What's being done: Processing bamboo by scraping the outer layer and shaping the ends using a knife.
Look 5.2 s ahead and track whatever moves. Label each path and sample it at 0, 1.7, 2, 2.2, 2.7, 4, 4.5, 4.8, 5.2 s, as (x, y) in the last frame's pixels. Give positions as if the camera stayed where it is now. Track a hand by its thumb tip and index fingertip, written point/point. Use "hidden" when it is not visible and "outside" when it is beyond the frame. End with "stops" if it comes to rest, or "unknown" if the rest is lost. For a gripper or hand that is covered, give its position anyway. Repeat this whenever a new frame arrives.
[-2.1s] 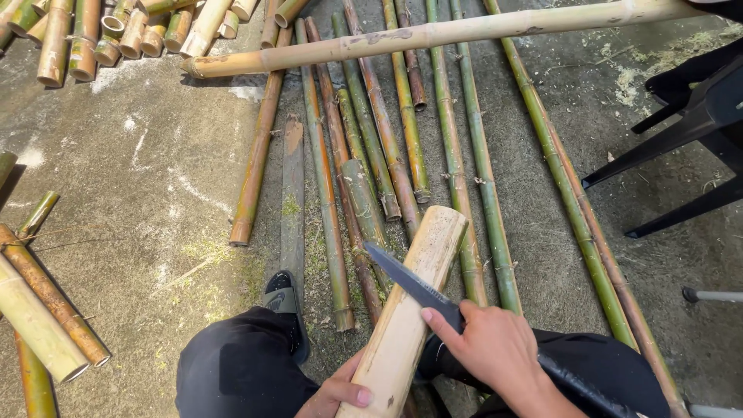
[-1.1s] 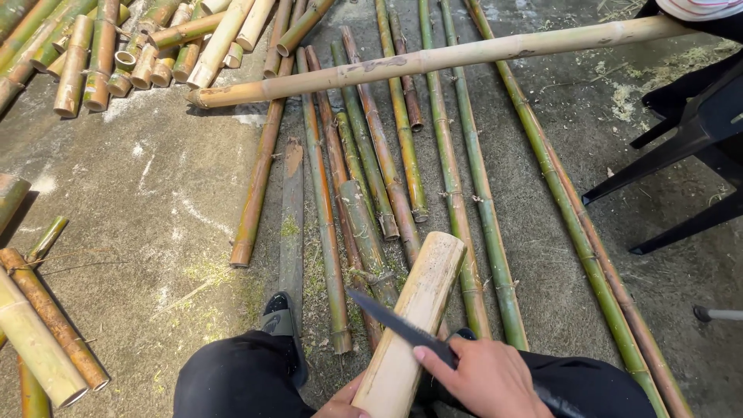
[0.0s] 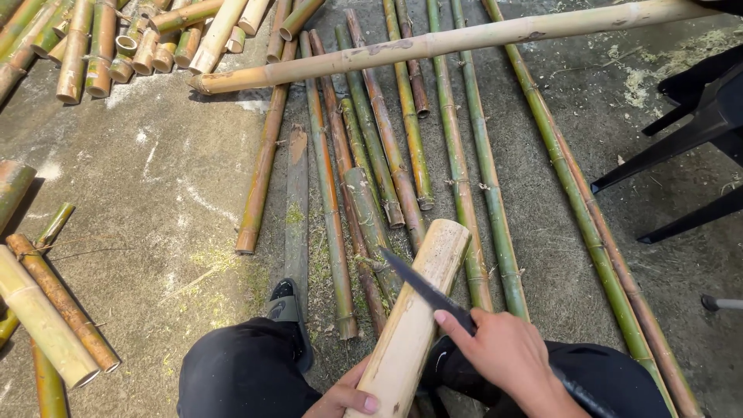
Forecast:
pale scraped bamboo section: (404, 339) hidden hidden (432, 360) (428, 367) (436, 368) (440, 361) (434, 362) (429, 367)
long black-handled knife: (457, 313) (474, 341) (469, 370) (463, 396) (501, 325) (500, 346) (488, 395) (483, 395) (503, 325)
right hand: (435, 321)/(474, 342) (470, 348)/(500, 365) (465, 370)/(498, 387) (461, 374)/(503, 390) (475, 350)/(519, 371) (486, 345)/(525, 356) (484, 360)/(528, 370) (478, 359)/(518, 373) (478, 346)/(515, 360)

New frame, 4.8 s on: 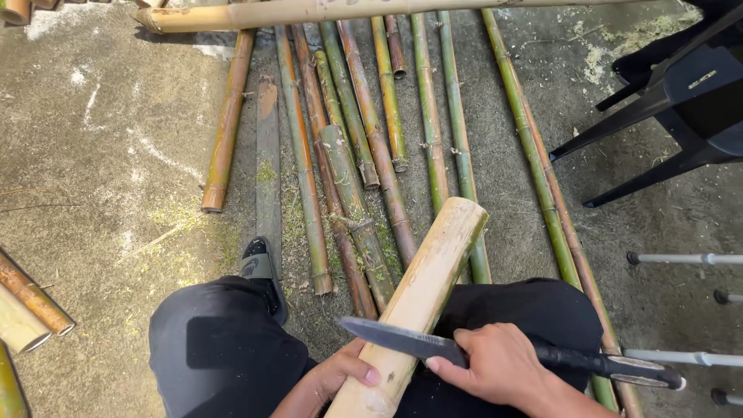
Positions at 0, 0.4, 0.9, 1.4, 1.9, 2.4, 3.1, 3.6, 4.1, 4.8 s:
pale scraped bamboo section: (404, 323) (399, 327) (399, 323) (401, 328) (403, 327) (399, 329) (399, 334) stops
long black-handled knife: (450, 351) (471, 285) (445, 345) (455, 326) (470, 281) (465, 289) (454, 319) (489, 271) (458, 341) (500, 270)
left hand: (371, 375)/(404, 339) (371, 369)/(403, 334) (378, 377)/(401, 331) (388, 378)/(400, 326) (387, 380)/(400, 328) (385, 379)/(400, 324) (393, 384)/(397, 325) stops
right hand: (448, 318)/(482, 328) (448, 306)/(480, 317) (438, 320)/(476, 332) (447, 315)/(482, 324) (450, 305)/(482, 318) (441, 315)/(478, 327) (441, 315)/(482, 329) (463, 296)/(496, 307) (455, 316)/(492, 323) (475, 290)/(511, 306)

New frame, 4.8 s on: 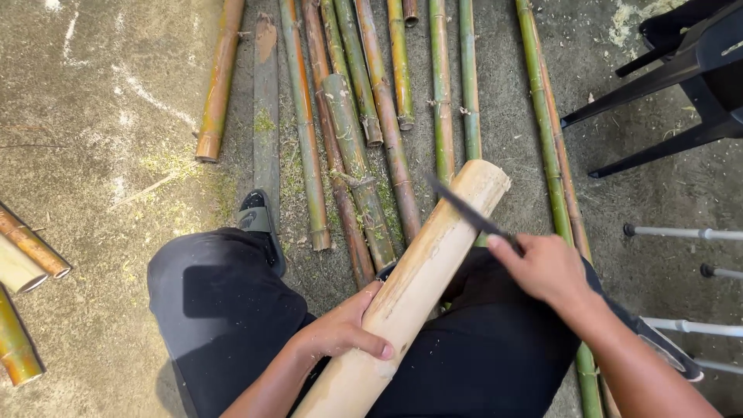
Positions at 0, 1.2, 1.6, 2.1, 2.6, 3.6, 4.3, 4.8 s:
long black-handled knife: (505, 238) (520, 211) (477, 289) (511, 230) (505, 244) (499, 253) (500, 228) (467, 279)
left hand: (388, 352)/(399, 293) (381, 351)/(399, 296) (377, 349)/(400, 291) (371, 351)/(400, 291) (368, 352)/(400, 294) (366, 355)/(402, 295) (367, 355)/(403, 303) (374, 357)/(403, 300)
right hand: (478, 258)/(512, 274) (484, 247)/(517, 264) (477, 267)/(510, 279) (485, 254)/(515, 266) (483, 263)/(517, 273) (489, 255)/(522, 273) (482, 239)/(511, 249) (458, 272)/(494, 276)

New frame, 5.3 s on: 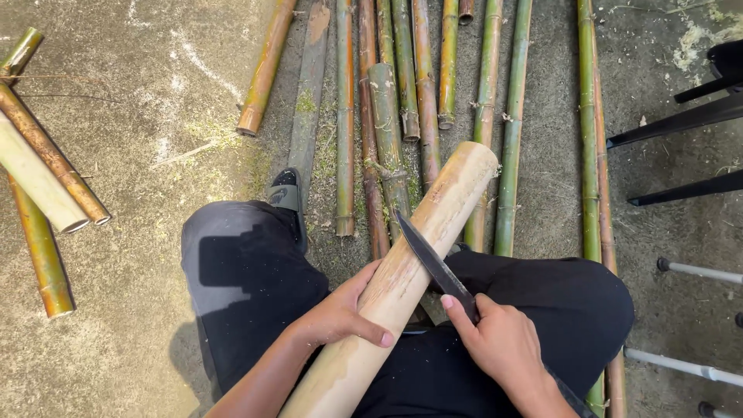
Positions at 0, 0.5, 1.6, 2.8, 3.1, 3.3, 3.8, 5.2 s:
long black-handled knife: (464, 300) (439, 333) (446, 319) (456, 308) (447, 317) (437, 322) (494, 249) (501, 254)
left hand: (391, 336)/(397, 260) (387, 346)/(404, 284) (379, 348)/(397, 288) (371, 345)/(392, 283) (370, 343)/(392, 286) (370, 344)/(393, 287) (370, 347)/(393, 291) (364, 348)/(395, 288)
right hand: (447, 300)/(478, 327) (415, 337)/(455, 344) (439, 300)/(478, 312) (442, 300)/(480, 310) (434, 305)/(472, 316) (428, 301)/(468, 318) (458, 271)/(494, 295) (476, 266)/(512, 279)

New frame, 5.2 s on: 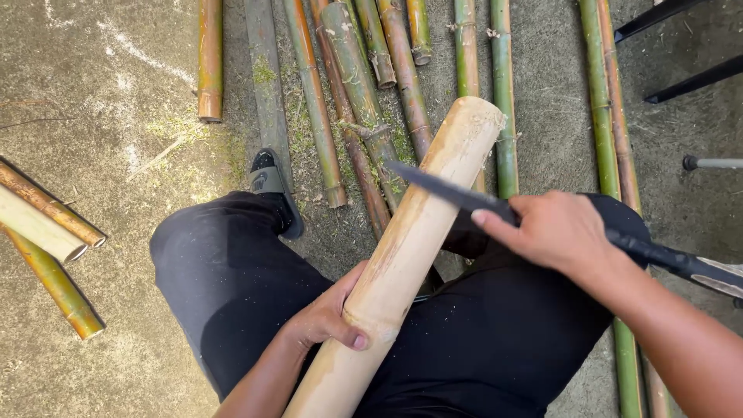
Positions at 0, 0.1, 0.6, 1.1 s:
long black-handled knife: (499, 210) (509, 194) (519, 191) (493, 234)
right hand: (472, 229)/(515, 234) (477, 218)/(520, 227) (484, 214)/(528, 223) (483, 220)/(527, 222)

